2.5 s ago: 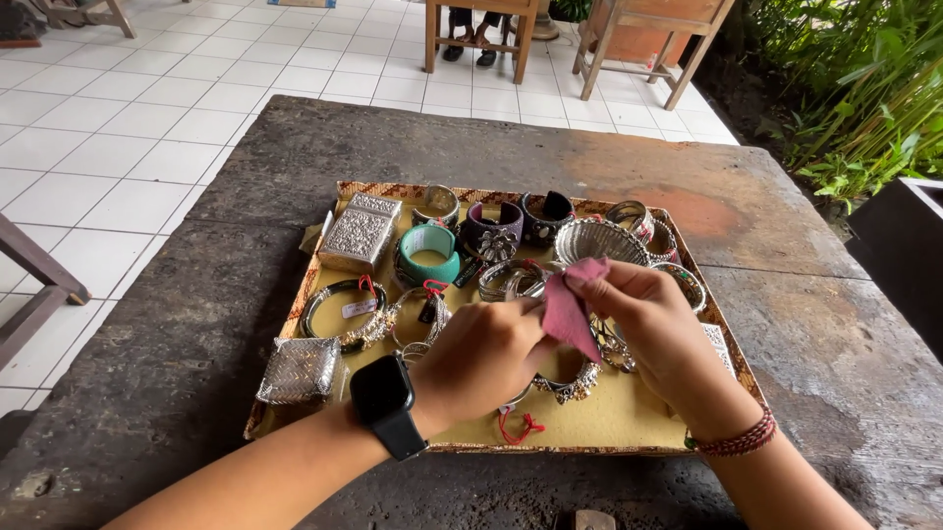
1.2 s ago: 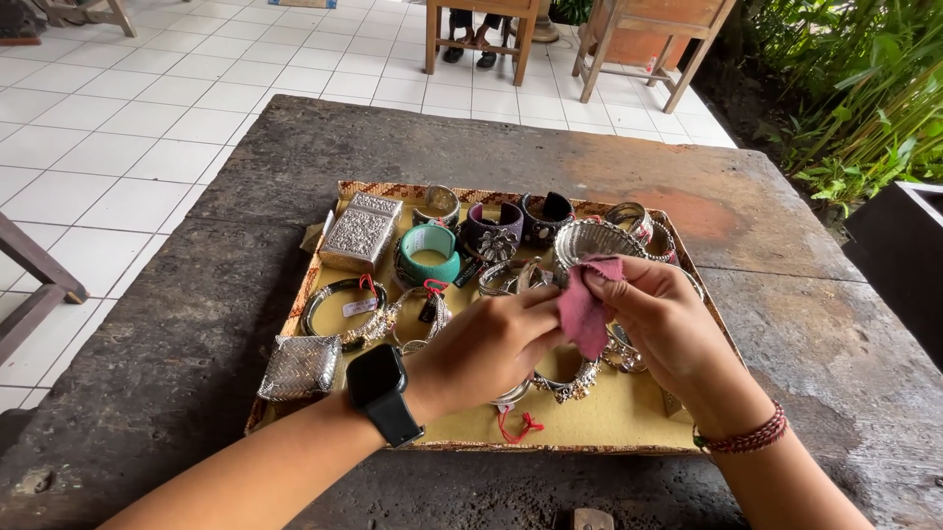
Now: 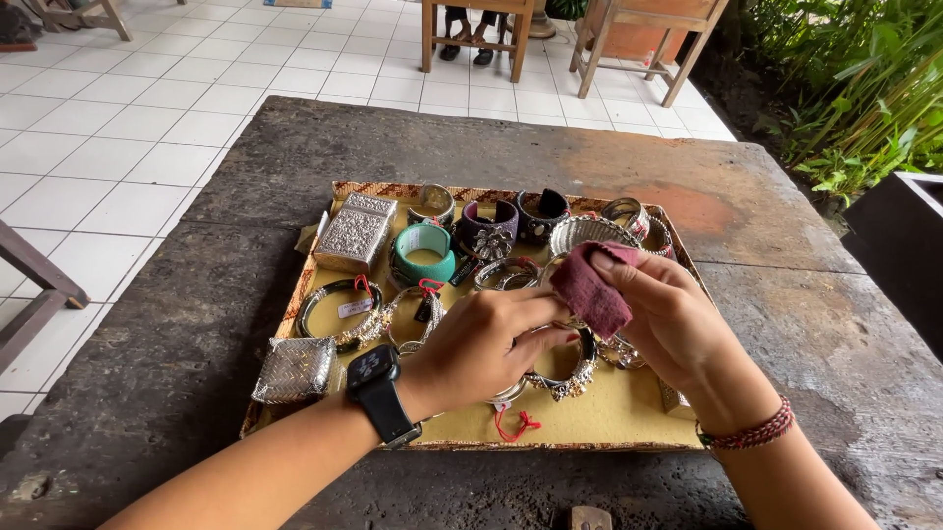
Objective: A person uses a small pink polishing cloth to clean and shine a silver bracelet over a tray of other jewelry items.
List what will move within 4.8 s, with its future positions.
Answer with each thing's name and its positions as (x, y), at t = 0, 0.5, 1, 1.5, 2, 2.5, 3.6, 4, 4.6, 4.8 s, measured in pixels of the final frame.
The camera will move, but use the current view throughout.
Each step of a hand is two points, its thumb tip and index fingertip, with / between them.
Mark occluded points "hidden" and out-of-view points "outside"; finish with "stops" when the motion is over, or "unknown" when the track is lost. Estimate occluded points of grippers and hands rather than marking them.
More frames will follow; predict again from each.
pink polishing cloth: (592, 287) (574, 283) (578, 286) (611, 257) (583, 256) (589, 261) (556, 290) (562, 299) (562, 315) (560, 306)
silver cuff bracelet with dark stone: (554, 277) (558, 265) (558, 263) (556, 264) (509, 258) (517, 257) (532, 251) (544, 260) (543, 270) (539, 263)
left hand: (569, 327)/(565, 329) (550, 320)/(566, 304) (549, 307)/(555, 315) (553, 313)/(553, 316) (515, 229)/(523, 235) (516, 243)/(525, 242) (535, 251)/(539, 242) (550, 273)/(558, 266) (550, 279)/(554, 277) (541, 264)/(549, 265)
right hand: (602, 265)/(584, 269) (565, 295)/(550, 242) (571, 279)/(558, 258) (610, 250)/(591, 239) (639, 253)/(601, 233) (603, 260)/(578, 253) (552, 281)/(545, 273) (549, 278)/(542, 297) (566, 280)/(553, 302) (564, 275)/(547, 296)

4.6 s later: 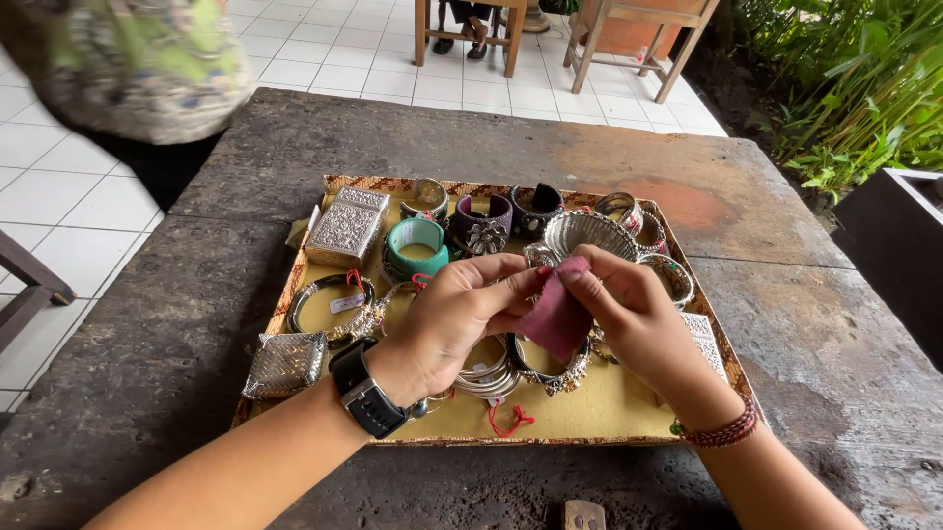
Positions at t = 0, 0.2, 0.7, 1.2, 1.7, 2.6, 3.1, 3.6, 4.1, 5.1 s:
pink polishing cloth: (558, 311) (557, 302) (548, 292) (544, 292) (557, 289) (547, 303) (548, 293) (546, 296) (555, 282) (585, 261)
left hand: (546, 274)/(550, 272) (537, 259)/(545, 260) (534, 243)/(538, 242) (511, 235)/(519, 232) (518, 236)/(522, 229) (535, 252)/(538, 251) (533, 244)/(536, 252) (527, 244)/(527, 254) (519, 267)/(502, 245) (541, 286)/(554, 241)
right hand: (563, 275)/(550, 298) (561, 270)/(543, 292) (537, 302)/(551, 286) (537, 300)/(564, 292) (560, 282)/(551, 303) (529, 305)/(546, 304) (544, 302)/(556, 300) (535, 305)/(541, 319) (554, 281)/(545, 292) (595, 259)/(577, 279)

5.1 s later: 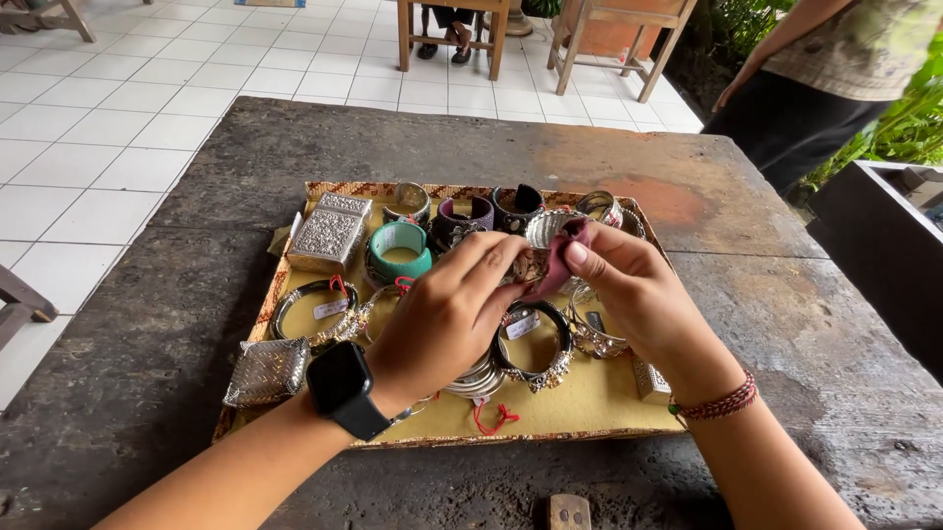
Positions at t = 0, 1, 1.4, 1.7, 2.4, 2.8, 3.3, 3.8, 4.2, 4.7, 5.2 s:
pink polishing cloth: (558, 259) (565, 263) (545, 262) (545, 270) (564, 274) (556, 273) (575, 271) (600, 232) (581, 239) (546, 270) (541, 285)
silver cuff bracelet with dark stone: (529, 265) (538, 274) (521, 268) (521, 266) (532, 268) (525, 264) (546, 264) (526, 236) (530, 262) (528, 269) (543, 286)
left hand: (517, 286)/(527, 241) (521, 303)/(524, 266) (511, 299)/(520, 270) (511, 303)/(521, 282) (520, 302)/(535, 282) (516, 296)/(529, 272) (532, 306)/(542, 284) (500, 260)/(499, 198) (498, 267)/(508, 215) (501, 256)/(518, 232) (517, 282)/(548, 267)
right hand: (567, 257)/(552, 277) (565, 240)/(557, 273) (519, 281)/(532, 261) (542, 255)/(532, 282) (564, 247)/(550, 283) (543, 272)/(539, 278) (586, 226)/(564, 263) (606, 238)/(595, 193) (586, 266)/(578, 194) (568, 239)/(534, 263) (513, 291)/(528, 271)

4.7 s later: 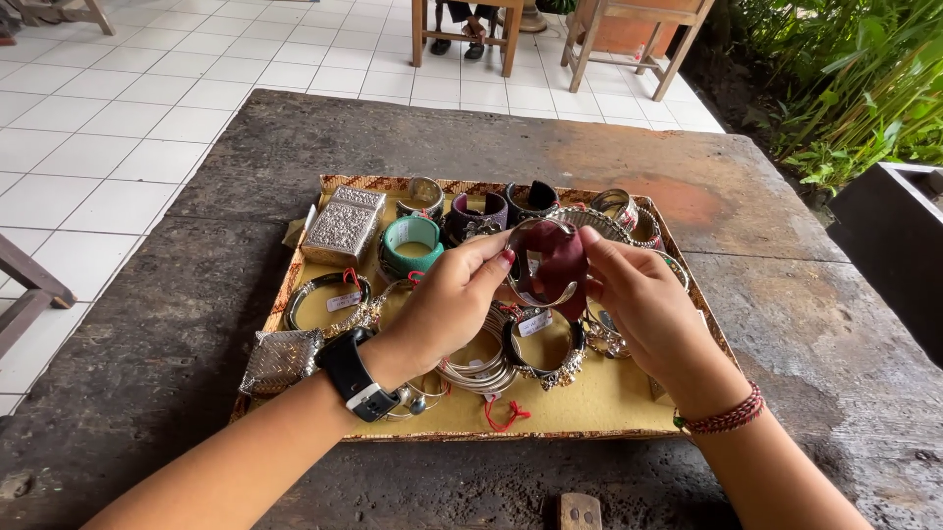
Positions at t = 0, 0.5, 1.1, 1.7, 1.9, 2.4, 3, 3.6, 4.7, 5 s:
pink polishing cloth: (558, 266) (553, 281) (563, 286) (561, 282) (554, 299) (547, 308) (549, 320) (531, 330) (532, 321) (536, 317)
silver cuff bracelet with dark stone: (541, 265) (556, 282) (564, 294) (562, 292) (556, 302) (544, 309) (537, 310) (537, 285) (551, 279) (554, 282)
left hand: (514, 251)/(531, 227) (530, 278)/(561, 263) (542, 297)/(572, 280) (538, 275)/(554, 258) (536, 282)/(547, 256) (537, 283)/(550, 266) (525, 272)/(541, 258) (517, 268)/(532, 264) (515, 280)/(509, 319) (514, 288)/(502, 326)
right hand: (582, 236)/(547, 259) (525, 286)/(540, 266) (562, 263)/(560, 258) (569, 262)/(568, 256) (554, 272)/(570, 266) (553, 281)/(563, 278) (554, 283)/(557, 278) (551, 300)/(543, 270) (541, 294)/(533, 289) (551, 287)/(568, 307)

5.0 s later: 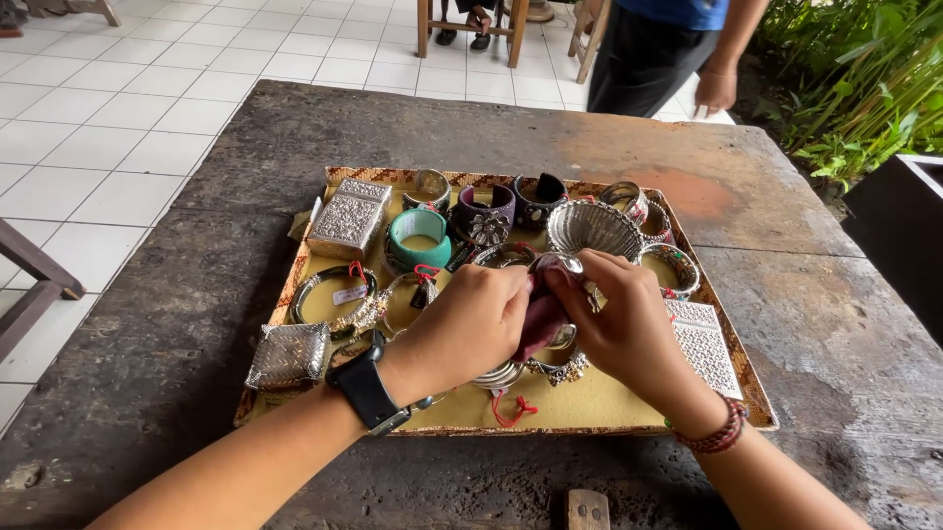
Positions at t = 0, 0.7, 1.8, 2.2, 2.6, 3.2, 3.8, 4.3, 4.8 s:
pink polishing cloth: (542, 312) (552, 311) (562, 271) (571, 276) (552, 260) (579, 266) (579, 257) (643, 217) (569, 305)
silver cuff bracelet with dark stone: (560, 277) (565, 305) (592, 283) (597, 279) (575, 279) (601, 287) (585, 272) (528, 238) (538, 263)
left hand: (520, 283)/(507, 321) (525, 288)/(511, 333) (548, 270)/(575, 295) (553, 266)/(580, 288) (536, 253)/(565, 285) (557, 277)/(585, 304) (553, 256)/(562, 272) (544, 272)/(514, 245) (531, 295)/(521, 276)
right hand: (557, 282)/(575, 302) (551, 281)/(548, 279) (558, 274)/(573, 250) (580, 248)/(568, 249) (554, 278)/(560, 249) (609, 250)/(599, 248) (625, 233)/(611, 229) (672, 204)/(664, 191) (595, 264)/(571, 254)

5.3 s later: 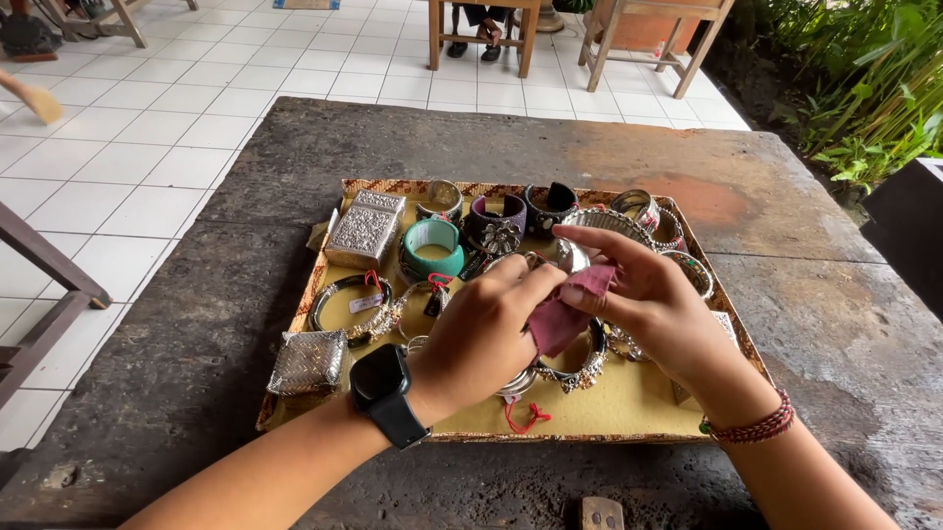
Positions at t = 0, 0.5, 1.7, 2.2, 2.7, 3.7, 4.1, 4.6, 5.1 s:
pink polishing cloth: (569, 311) (584, 301) (565, 312) (580, 306) (569, 317) (568, 308) (563, 312) (593, 312) (630, 237)
silver cuff bracelet with dark stone: (566, 261) (556, 262) (562, 257) (551, 286) (545, 288) (548, 261) (539, 259) (543, 268) (548, 267)
left hand: (562, 314)/(565, 278) (555, 316)/(552, 324) (541, 311)/(560, 278) (561, 318)/(573, 315) (548, 315)/(555, 319) (553, 321)/(552, 326) (528, 304)/(556, 311) (537, 323)/(546, 330) (566, 299)/(552, 305)
right hand: (572, 294)/(554, 236) (608, 268)/(594, 264) (572, 293)/(565, 231) (590, 259)/(579, 250) (585, 262)/(579, 246) (554, 303)/(559, 235) (548, 300)/(553, 232) (582, 261)/(577, 265) (642, 216)/(648, 222)

